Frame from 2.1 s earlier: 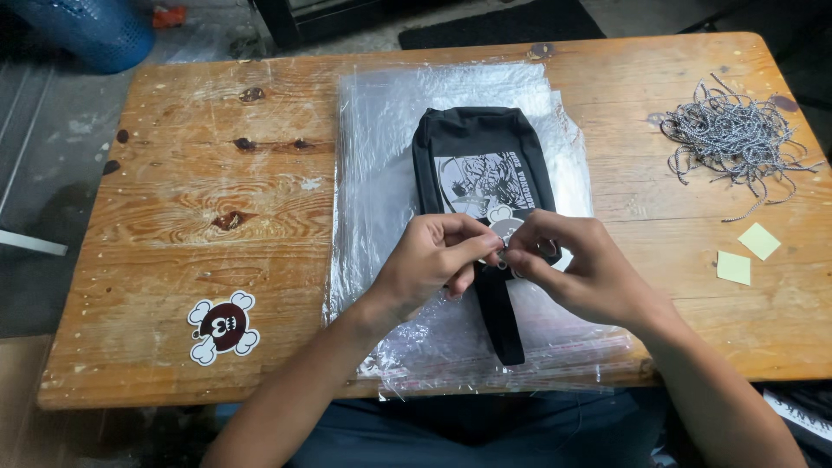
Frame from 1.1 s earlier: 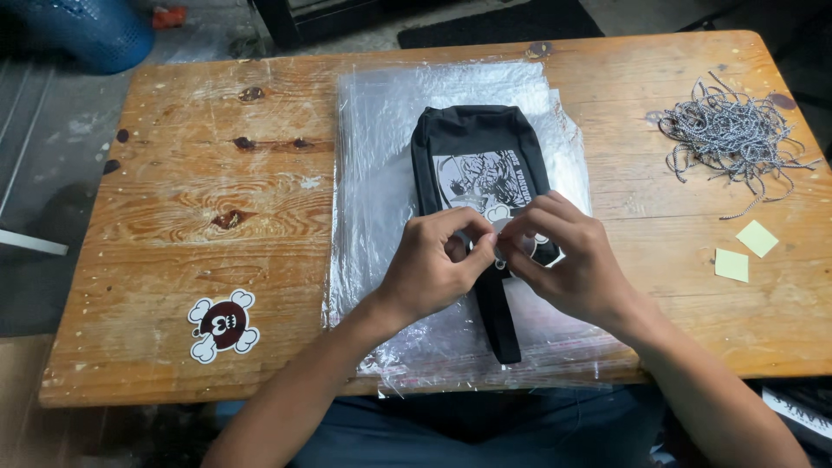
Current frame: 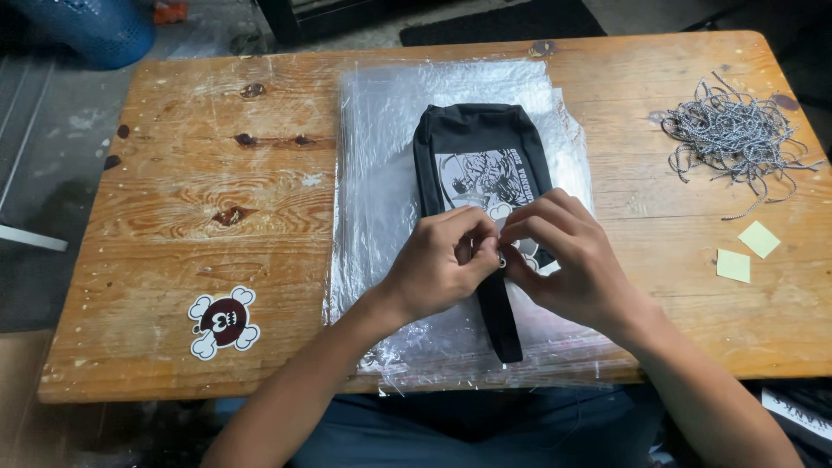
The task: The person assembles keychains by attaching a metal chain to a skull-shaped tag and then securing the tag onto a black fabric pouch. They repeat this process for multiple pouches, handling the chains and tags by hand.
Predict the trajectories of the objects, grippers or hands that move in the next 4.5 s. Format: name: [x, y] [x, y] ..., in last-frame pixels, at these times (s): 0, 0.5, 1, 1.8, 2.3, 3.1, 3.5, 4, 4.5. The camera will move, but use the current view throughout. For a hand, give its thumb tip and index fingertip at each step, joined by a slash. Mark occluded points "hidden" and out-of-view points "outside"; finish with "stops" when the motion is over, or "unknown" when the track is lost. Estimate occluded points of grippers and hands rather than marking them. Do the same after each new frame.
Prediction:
black pouch with manga print: [481, 183] [481, 183] [481, 183] [481, 183] [501, 184] [622, 276] [685, 326] [740, 360] [694, 380]
skull-and-crossbones tag: [506, 226] [505, 227] [506, 234] [503, 218] [529, 212] [649, 296] [721, 345] [782, 379] [739, 393]
short metal ball chain: [501, 250] [498, 245] [503, 259] [501, 258] [552, 265] [667, 362] [750, 416] [820, 454] outside
clear plastic bag: [462, 230] [462, 230] [462, 230] [462, 230] [462, 230] [462, 230] [519, 203] [525, 201] [532, 206]
left hand: [492, 240]/[495, 249] [491, 235]/[495, 242] [483, 239]/[482, 249] [486, 237]/[484, 217] [477, 214]/[422, 173] [506, 275]/[486, 220] [565, 278]/[543, 203] [568, 308]/[562, 298] [595, 266]/[591, 272]
right hand: [499, 247]/[498, 246] [501, 243]/[497, 239] [512, 238]/[516, 242] [520, 232]/[523, 191] [552, 219]/[597, 154] [672, 333]/[666, 304] [743, 375]/[739, 337] [809, 405]/[803, 364] [779, 422]/[754, 380]

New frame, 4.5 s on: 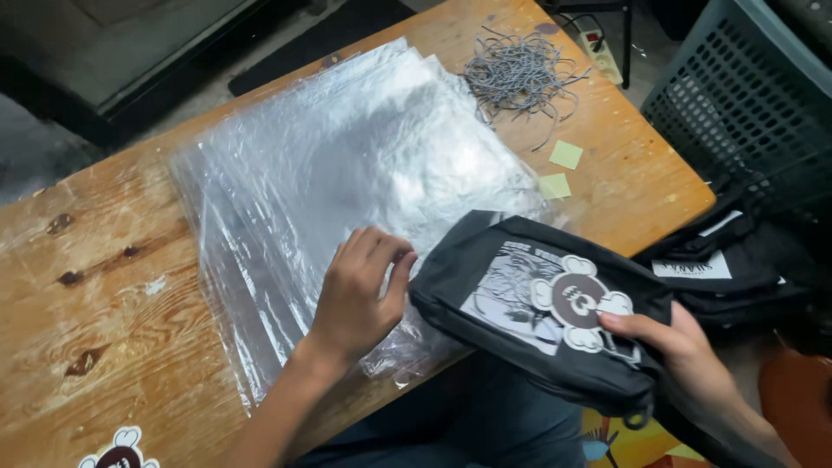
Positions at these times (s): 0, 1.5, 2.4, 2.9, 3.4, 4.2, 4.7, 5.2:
black pouch with manga print: [543, 308] [403, 221] stops
skull-and-crossbones tag: [580, 302] [420, 254] stops
short metal ball chain: [621, 354] hidden hidden hidden hidden hidden [434, 299] [434, 299]
clear plastic bag: [383, 208] [406, 191] stops
black pouch with Shanks print: [702, 269] [702, 269] [743, 284] [765, 302] [762, 312] [770, 290] [771, 278] [725, 283]
left hand: [410, 257]/[410, 264] [776, 307]/[775, 292] [738, 310]/[743, 289] [756, 287]/[740, 240] [723, 284]/[717, 272] [744, 314]/[739, 277] [753, 319]/[752, 290] [604, 373]/[612, 339]
right hand: [604, 316]/[587, 285] [775, 299]/[795, 296] [770, 287]/[780, 291] outside outside outside outside [757, 204]/[763, 194]

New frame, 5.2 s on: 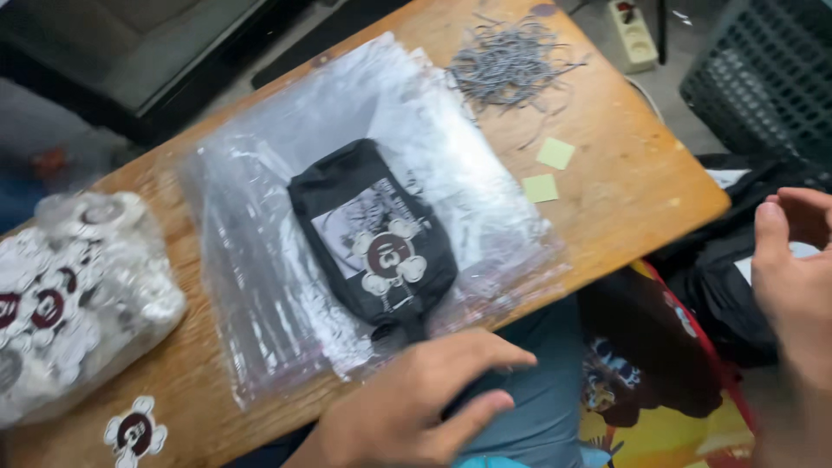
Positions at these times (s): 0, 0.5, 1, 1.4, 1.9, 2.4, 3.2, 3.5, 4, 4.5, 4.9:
black pouch with manga print: [372, 234] [372, 234] [359, 222] [330, 208] [350, 181] [358, 151] [348, 161] stops
skull-and-crossbones tag: [389, 255] [389, 255] [377, 241] [346, 235] [355, 198] [364, 174] [357, 183] stops
clear plastic bag: [390, 208] [390, 208] [385, 199] [367, 209] [363, 211] [354, 228] [328, 233] [359, 210] [370, 204] stops
left hand: [508, 400]/[530, 362] [374, 333]/[350, 302] [331, 320]/[335, 311] [316, 314]/[325, 312] [284, 346]/[295, 321] [265, 349]/[260, 322] [317, 286]/[306, 252] [343, 261]/[327, 199] [340, 261]/[319, 206] [346, 281]/[342, 243] [354, 279]/[351, 246]
right hand: [774, 206]/[783, 195] [425, 328]/[434, 298] [398, 291]/[449, 250] [352, 286]/[403, 240] [375, 238]/[392, 213] [385, 219]/[397, 195] [360, 273]/[367, 248] [343, 235]/[356, 170] [405, 176]/[401, 149] [547, 203]/[545, 180] [542, 190]/[545, 176]

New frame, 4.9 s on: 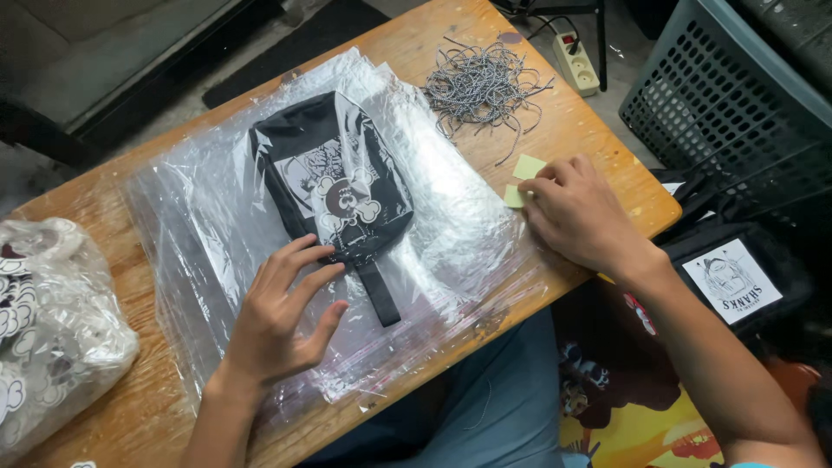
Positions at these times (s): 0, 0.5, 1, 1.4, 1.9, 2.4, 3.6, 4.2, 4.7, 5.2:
clear plastic bag: [358, 224] [358, 224] [360, 228] [350, 228] [346, 230] [341, 226] [318, 220] [309, 191] [309, 193] [323, 187]
small sticker with yellow backing: [516, 196] [524, 202] [424, 325] [350, 290] hidden hidden hidden hidden hidden hidden
left hand: [347, 302]/[342, 268] [376, 370]/[345, 311] [310, 312]/[307, 309] [297, 294]/[294, 294] [306, 309]/[304, 312] [295, 357]/[291, 328] [238, 363]/[248, 351] [207, 292]/[206, 292] [190, 290]/[179, 273] [276, 288]/[290, 255]
right hand: [524, 204]/[525, 191] [537, 191]/[532, 188] [439, 327]/[432, 306] [365, 295]/[348, 294] [335, 279]/[327, 186] [324, 296]/[344, 215] [452, 239]/[443, 227] [413, 179]/[414, 177] [416, 189]/[417, 197] [417, 192]/[419, 201]

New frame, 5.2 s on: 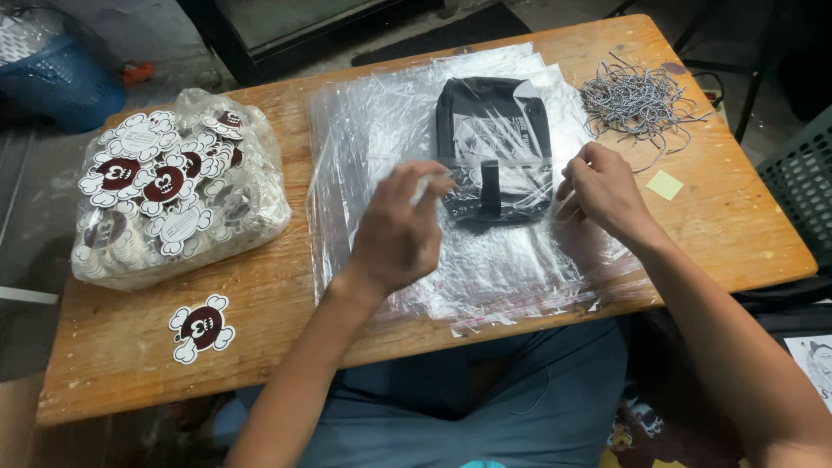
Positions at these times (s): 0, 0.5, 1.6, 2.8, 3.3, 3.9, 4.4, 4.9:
black pouch with manga print: [494, 151] [494, 151] [370, 372] outside outside outside hidden hidden
clear plastic bag: [481, 146] [483, 147] [357, 323] outside outside outside hidden hidden
black pouch with Shanks print: [813, 364] [813, 364] [813, 364] [813, 364] [813, 364] [813, 364] [813, 364] outside
left hand: [424, 212]/[452, 186] [443, 215]/[475, 192] [255, 411]/[204, 364] outside outside outside [713, 409]/[730, 410] outside/[819, 362]
right hand: [565, 173]/[560, 183] [555, 176]/[582, 134] [523, 333]/[466, 261] outside outside [342, 402]/[316, 376] outside [815, 417]/[826, 439]

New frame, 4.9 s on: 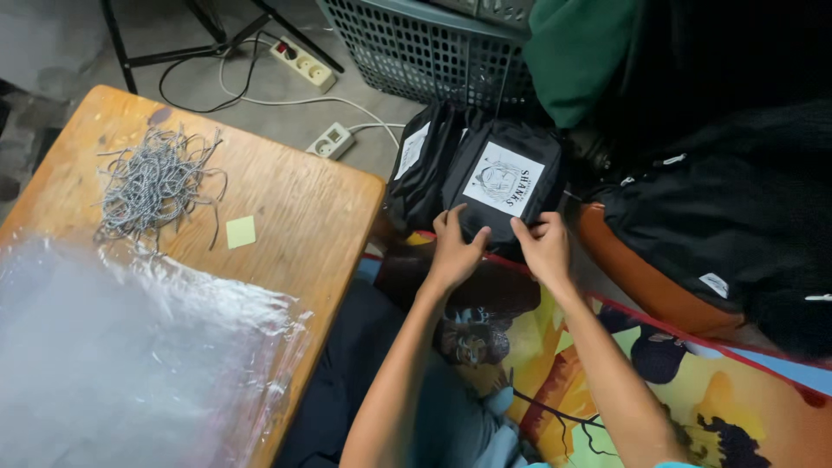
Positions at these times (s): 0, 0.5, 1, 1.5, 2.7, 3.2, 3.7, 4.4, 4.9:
black pouch with Shanks print: [503, 181] [495, 231] [285, 459] outside outside outside outside stops
short metal ball chain: hidden hidden hidden hidden hidden hidden hidden [74, 195] outside
left hand: [486, 230]/[466, 207] [441, 261]/[413, 235] outside outside outside outside outside outside outside
right hand: [514, 222]/[535, 221] [530, 291]/[536, 287] [295, 352]/[283, 321] outside outside outside [12, 409]/[12, 372] [68, 201]/[71, 204] outside

